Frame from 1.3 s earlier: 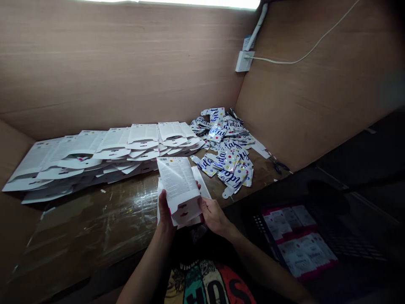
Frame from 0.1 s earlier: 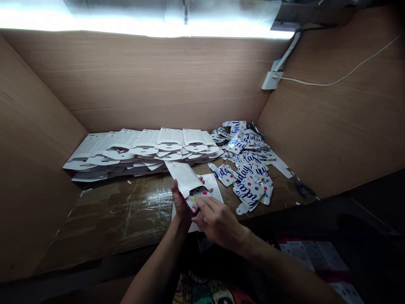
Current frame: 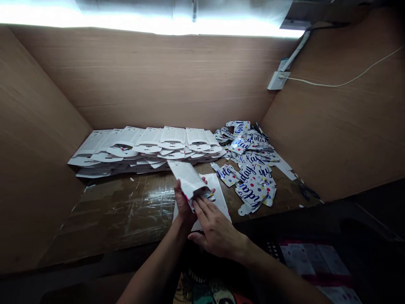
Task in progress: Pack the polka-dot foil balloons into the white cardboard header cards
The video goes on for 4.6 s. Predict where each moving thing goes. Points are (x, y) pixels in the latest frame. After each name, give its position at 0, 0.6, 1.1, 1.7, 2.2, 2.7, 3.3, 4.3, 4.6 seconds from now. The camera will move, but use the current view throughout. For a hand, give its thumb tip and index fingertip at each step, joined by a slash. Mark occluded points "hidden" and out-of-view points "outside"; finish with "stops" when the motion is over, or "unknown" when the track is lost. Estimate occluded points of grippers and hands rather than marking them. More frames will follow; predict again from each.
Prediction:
white cardboard header card: (189, 181) (188, 139) (189, 136) (189, 136) (189, 136) (189, 136) (189, 136) hidden hidden
white cardboard header card: hidden (193, 204) (193, 193) (199, 194) (205, 192) (205, 191) (199, 181) (197, 137) (173, 140)
polka-dot foil balloon: (251, 194) (251, 194) (251, 194) (251, 194) (251, 194) (255, 186) (213, 218) hidden hidden
left hand: (182, 180)/(202, 178) (187, 201)/(180, 194) (179, 185)/(201, 185) (183, 185)/(208, 183) (195, 186)/(213, 185) (194, 180)/(213, 183) (188, 178)/(212, 179) (214, 204)/(196, 182) (197, 198)/(191, 186)
right hand: (188, 232)/(192, 202) (184, 159)/(182, 151) (208, 208)/(206, 205) (213, 212)/(214, 211) (224, 202)/(216, 217) (254, 183)/(255, 183) (221, 228)/(210, 220) (192, 156)/(194, 158) (184, 164)/(182, 154)

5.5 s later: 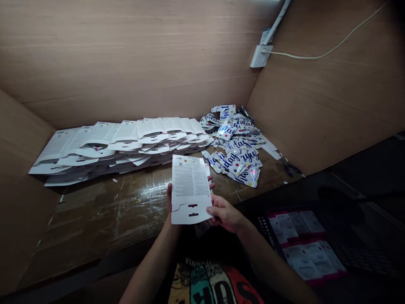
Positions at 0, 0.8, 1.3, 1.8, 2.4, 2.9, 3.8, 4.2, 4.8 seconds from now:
white cardboard header card: (190, 189) (183, 182) (181, 180) (185, 175) (181, 177) (162, 132) (115, 135) stops
white cardboard header card: hidden hidden hidden hidden hidden (196, 194) (192, 180) (190, 186) (185, 182)
polka-dot foil balloon: (246, 174) (246, 174) (241, 159) (195, 201) (192, 192) hidden hidden hidden hidden
left hand: (172, 182)/(201, 175) (169, 181)/(193, 172) (166, 175)/(185, 167) (170, 175)/(191, 165) (167, 178)/(189, 169) (194, 193)/(177, 177) (176, 181)/(184, 182) (172, 183)/(201, 175) (169, 179)/(189, 169)
right hand: (205, 209)/(201, 204) (204, 183)/(201, 186) (239, 162)/(243, 166) (205, 212)/(198, 208) (191, 216)/(185, 201) (161, 155)/(160, 153) (206, 196)/(202, 192) (209, 199)/(205, 203) (246, 170)/(256, 169)

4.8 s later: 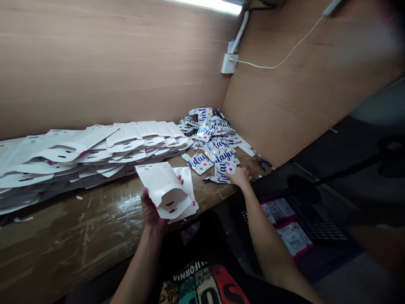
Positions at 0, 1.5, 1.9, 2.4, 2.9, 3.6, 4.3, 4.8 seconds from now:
white cardboard header card: (165, 190) (167, 181) (171, 182) (115, 137) stops
white cardboard header card: hidden hidden hidden (174, 195) (170, 186) (153, 189) (148, 190) (167, 182)
polka-dot foil balloon: (225, 172) (176, 213) (184, 201) hidden hidden hidden hidden hidden
polka-dot foil balloon: (199, 162) (199, 162) (199, 162) (199, 162) (199, 162) (196, 162) (212, 190) (185, 207)
left hand: (146, 189)/(168, 175) (154, 187)/(175, 178) (158, 187)/(180, 180) (164, 200)/(156, 192) (149, 191)/(160, 186) (124, 188)/(157, 174) (120, 190)/(149, 176) (150, 180)/(176, 174)
right hand: (225, 170)/(234, 168) (183, 213)/(171, 200) (166, 239)/(168, 207) (121, 164)/(116, 147) (179, 201)/(180, 198) (192, 177)/(195, 168) (212, 210)/(208, 194) (194, 213)/(180, 208)

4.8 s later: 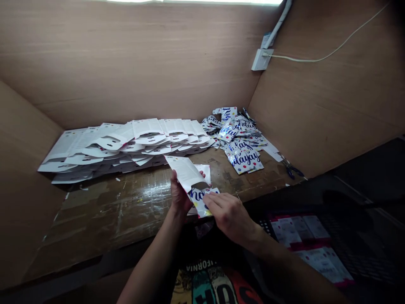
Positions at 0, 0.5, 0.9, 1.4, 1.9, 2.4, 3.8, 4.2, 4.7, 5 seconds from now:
white cardboard header card: (187, 175) (187, 180) (175, 125) (135, 129) stops
white cardboard header card: hidden hidden (196, 191) (185, 180) (191, 181) (192, 181) (184, 174) (180, 174) (186, 162) (140, 125)
polka-dot foil balloon: (204, 201) (191, 188) hidden hidden hidden hidden hidden hidden hidden hidden
polka-dot foil balloon: (244, 160) (244, 160) (244, 160) (244, 160) (244, 160) (244, 160) (202, 193) (196, 190) hidden hidden
left hand: (175, 171)/(197, 169) (175, 175)/(197, 172) (198, 191)/(181, 174) (172, 181)/(173, 186) (172, 179)/(203, 177) (178, 178)/(203, 174) (175, 172)/(192, 166) (170, 175)/(189, 167) (181, 177)/(189, 169) (189, 193)/(178, 181)
right hand: (212, 208)/(199, 201) (186, 218)/(187, 196) (171, 146)/(172, 146) (201, 180)/(203, 173) (207, 193)/(206, 204) (210, 192)/(213, 205) (217, 203)/(208, 204) (202, 197)/(198, 200) (191, 185)/(189, 185) (136, 151)/(135, 143)

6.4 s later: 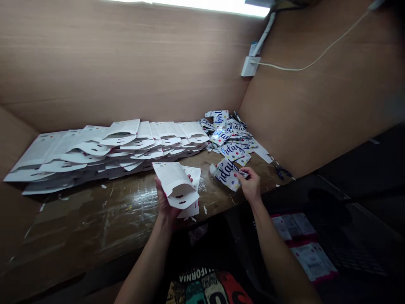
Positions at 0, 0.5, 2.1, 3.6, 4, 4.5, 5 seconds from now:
white cardboard header card: (176, 184) (176, 179) hidden (180, 131) stops
white cardboard header card: hidden hidden hidden (186, 182) (179, 188) (174, 184) (175, 183)
polka-dot foil balloon: (227, 174) (191, 205) (179, 211) hidden hidden hidden hidden
right hand: (236, 172)/(239, 173) (197, 225)/(185, 226) (182, 212)/(173, 202) (198, 195)/(202, 185) (198, 193)/(197, 195) (219, 164)/(220, 170) (233, 163)/(235, 164)

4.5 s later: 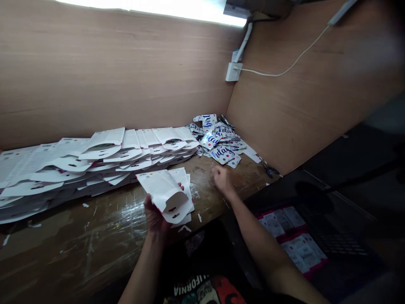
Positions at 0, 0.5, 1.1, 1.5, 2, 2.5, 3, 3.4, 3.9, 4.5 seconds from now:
white cardboard header card: (166, 194) (168, 193) (172, 188) (180, 185) (147, 140) stops
white cardboard header card: hidden hidden hidden hidden (172, 195) (174, 194) (180, 194) (174, 199) (167, 196) (173, 184)
polka-dot foil balloon: (222, 154) (223, 161) (183, 212) hidden hidden hidden hidden hidden hidden hidden
polka-dot foil balloon: hidden hidden (227, 159) (227, 159) (227, 159) (227, 159) (227, 159) (227, 159) (223, 159) (193, 201)
left hand: (150, 195)/(170, 182) (150, 192)/(171, 181) (159, 191)/(182, 182) (174, 195)/(183, 188) (170, 205)/(159, 199) (160, 204)/(160, 208) (169, 206)/(168, 212) (156, 201)/(187, 192) (151, 195)/(177, 186) (168, 189)/(185, 181)
right hand: (211, 169)/(213, 175) (224, 167)/(227, 168) (184, 224)/(179, 214) (181, 214)/(180, 206) (168, 178)/(167, 171) (189, 205)/(191, 199) (193, 204)/(192, 194) (191, 208)/(189, 210) (228, 155)/(230, 158) (199, 208)/(195, 214)

